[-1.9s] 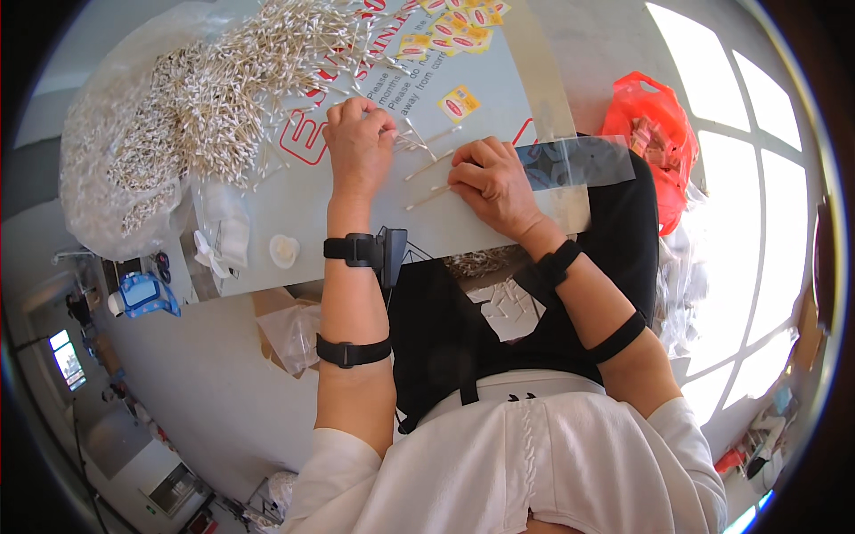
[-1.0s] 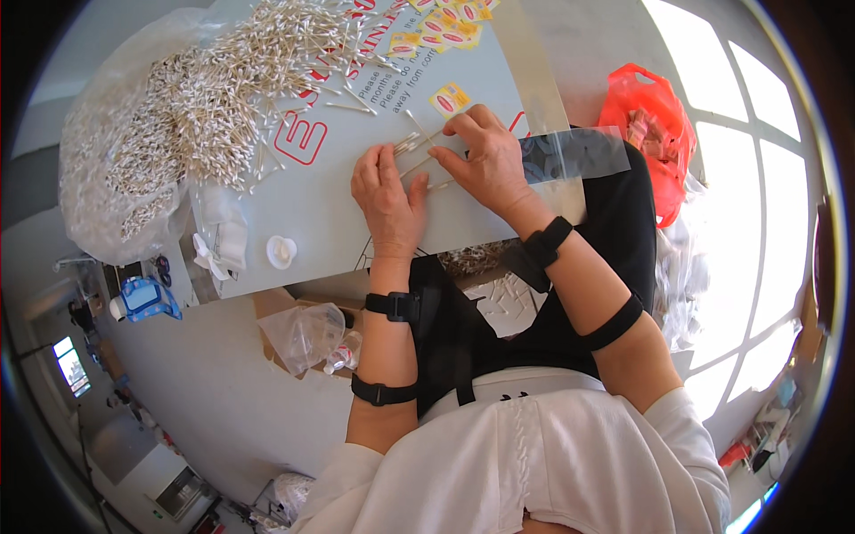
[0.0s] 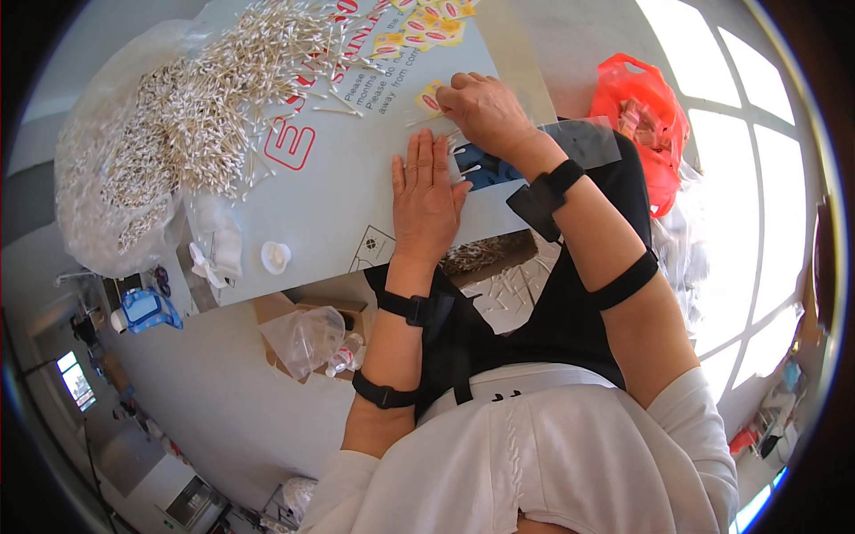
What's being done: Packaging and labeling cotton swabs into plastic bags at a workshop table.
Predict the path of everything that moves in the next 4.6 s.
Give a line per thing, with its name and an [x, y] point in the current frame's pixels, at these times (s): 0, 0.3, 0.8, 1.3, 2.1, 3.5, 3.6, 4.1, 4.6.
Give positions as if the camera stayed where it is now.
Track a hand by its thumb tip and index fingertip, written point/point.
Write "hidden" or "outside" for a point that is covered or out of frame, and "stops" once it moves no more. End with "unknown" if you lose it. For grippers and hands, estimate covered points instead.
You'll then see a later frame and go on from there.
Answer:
large heap of cotton swabs: [230, 96] [230, 96] [230, 96] [230, 96] [238, 87] [253, 87] stops
left hand: [462, 183]/[437, 136] [429, 159]/[389, 132] [402, 155]/[377, 129] [440, 174]/[432, 149] [302, 70]/[268, 50] [237, 124]/[236, 115] [243, 128]/[238, 117] [344, 129]/[344, 116] [367, 119]/[360, 113]
right hand: [451, 104]/[453, 106] [465, 120]/[458, 110] [492, 134]/[491, 112] [480, 164]/[482, 154] [478, 157]/[487, 145] stops

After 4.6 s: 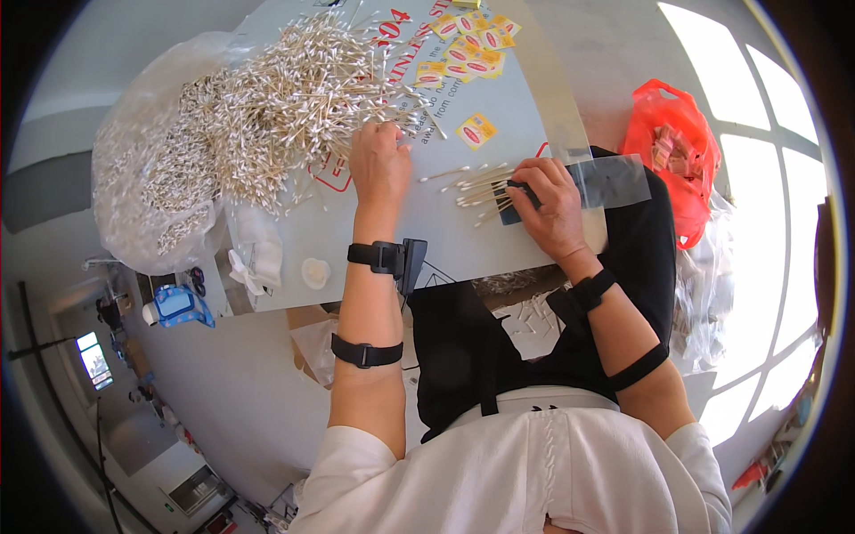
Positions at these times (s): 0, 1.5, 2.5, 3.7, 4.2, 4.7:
small bunch of cotton swabs: [484, 191] [487, 190] [501, 186] stops
left hand: [409, 145]/[403, 139] [459, 169]/[457, 163] [453, 156]/[446, 130] [482, 176]/[451, 138] [529, 227]/[497, 168] [518, 215]/[483, 165]
right hand: [516, 190]/[522, 181] [518, 188]/[523, 180] [524, 137]/[515, 117] [539, 162]/[533, 145] [539, 197]/[541, 197] [535, 184]/[540, 179]

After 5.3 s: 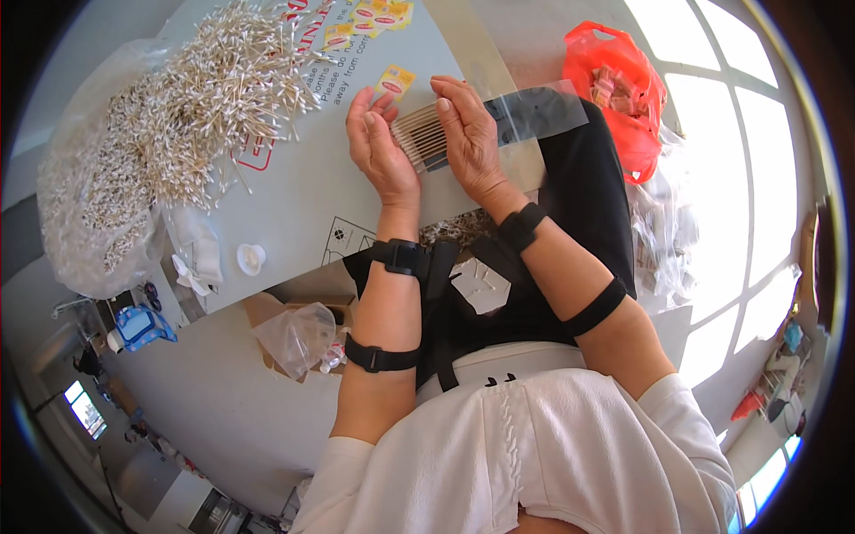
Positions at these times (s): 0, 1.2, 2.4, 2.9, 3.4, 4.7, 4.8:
small bunch of cotton swabs: [421, 138] [438, 134] stops
left hand: [368, 109]/[368, 88] [459, 158]/[419, 109] [468, 179]/[427, 123] unknown
right hand: [440, 101]/[435, 85] [467, 95]/[450, 80] [478, 147]/[475, 141] [474, 152]/[473, 144] [469, 139]/[465, 125] [458, 125]/[459, 121] [457, 114]/[456, 110]

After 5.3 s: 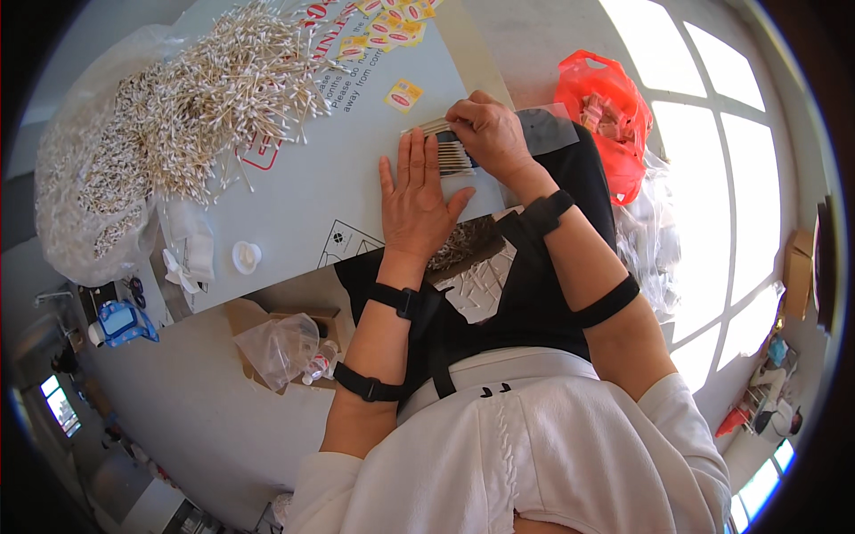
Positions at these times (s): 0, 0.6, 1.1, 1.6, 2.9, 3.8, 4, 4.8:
small bunch of cotton swabs: [440, 150] [444, 154] [440, 160] [443, 163] [441, 163] [446, 168] [446, 160] [446, 159]
single cotton swab: [430, 124] [415, 110] [415, 109] [415, 109] [415, 109] [417, 119] hidden hidden
left hand: [467, 189]/[428, 137] [467, 189]/[431, 140] [397, 160]/[394, 154] [420, 150]/[420, 147] [416, 214]/[407, 210] [411, 125]/[407, 120] [422, 146]/[420, 140] [400, 155]/[377, 127]
right hand: [456, 121]/[452, 121] [443, 103]/[443, 101] [473, 146]/[474, 135] [475, 152]/[481, 151] [470, 155]/[471, 146] [479, 147]/[476, 138] [478, 132]/[472, 117] [482, 122]/[469, 104]

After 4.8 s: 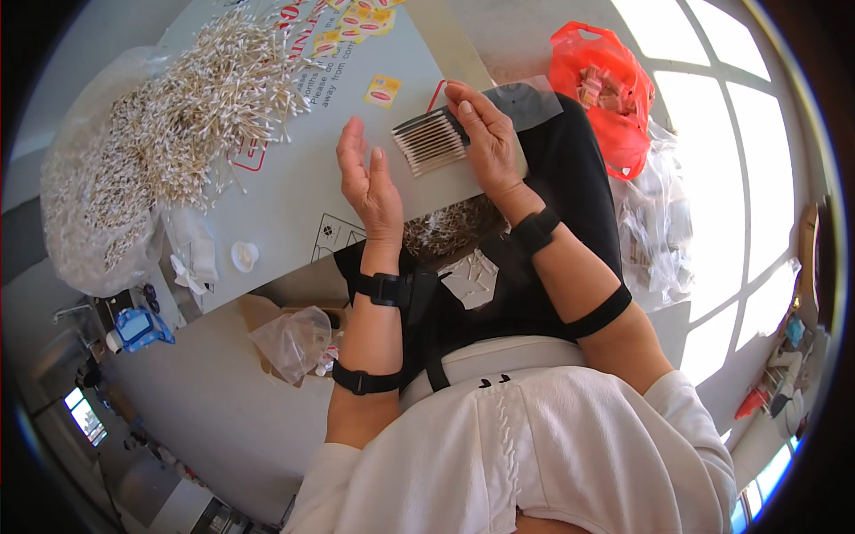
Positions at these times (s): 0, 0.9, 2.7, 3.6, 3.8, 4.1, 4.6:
left hand: [379, 144]/[356, 118] [465, 183]/[419, 127] unknown
right hand: [462, 102]/[448, 86] [468, 144]/[469, 146] [465, 142]/[458, 131] [463, 152]/[447, 116] [465, 151]/[446, 114] [487, 117]/[491, 104] [469, 129]/[471, 131]

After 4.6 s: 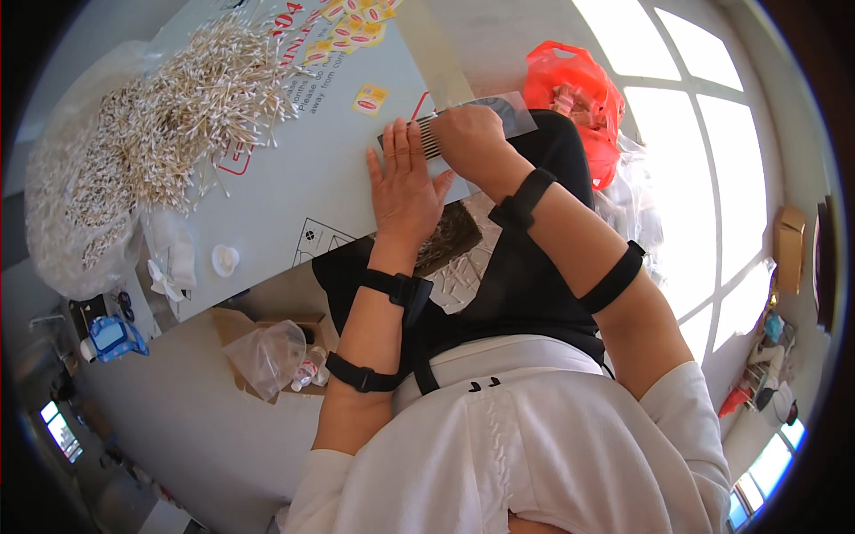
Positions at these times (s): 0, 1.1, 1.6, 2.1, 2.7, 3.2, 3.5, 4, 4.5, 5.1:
small bunch of cotton swabs: [421, 139] [443, 132] [446, 130] [447, 130] [453, 128] [453, 127] [458, 124] [453, 122] [466, 123] [467, 124]
left hand: [450, 171]/[411, 124] [471, 162]/[430, 118] [475, 165]/[440, 117] [476, 165]/[452, 116] [476, 168]/[459, 115] [441, 113]/[411, 84] [442, 105]/[417, 78] [430, 109]/[412, 85] [483, 145]/[450, 100] [473, 153]/[461, 109]
right hand: [450, 139]/[452, 142] [464, 124]/[475, 124] [461, 124]/[470, 124] [458, 124]/[472, 126] [459, 123]/[472, 126] [459, 128]/[470, 128] [457, 132]/[464, 132] [455, 122]/[469, 127] [487, 105]/[490, 121] [474, 102]/[477, 108]

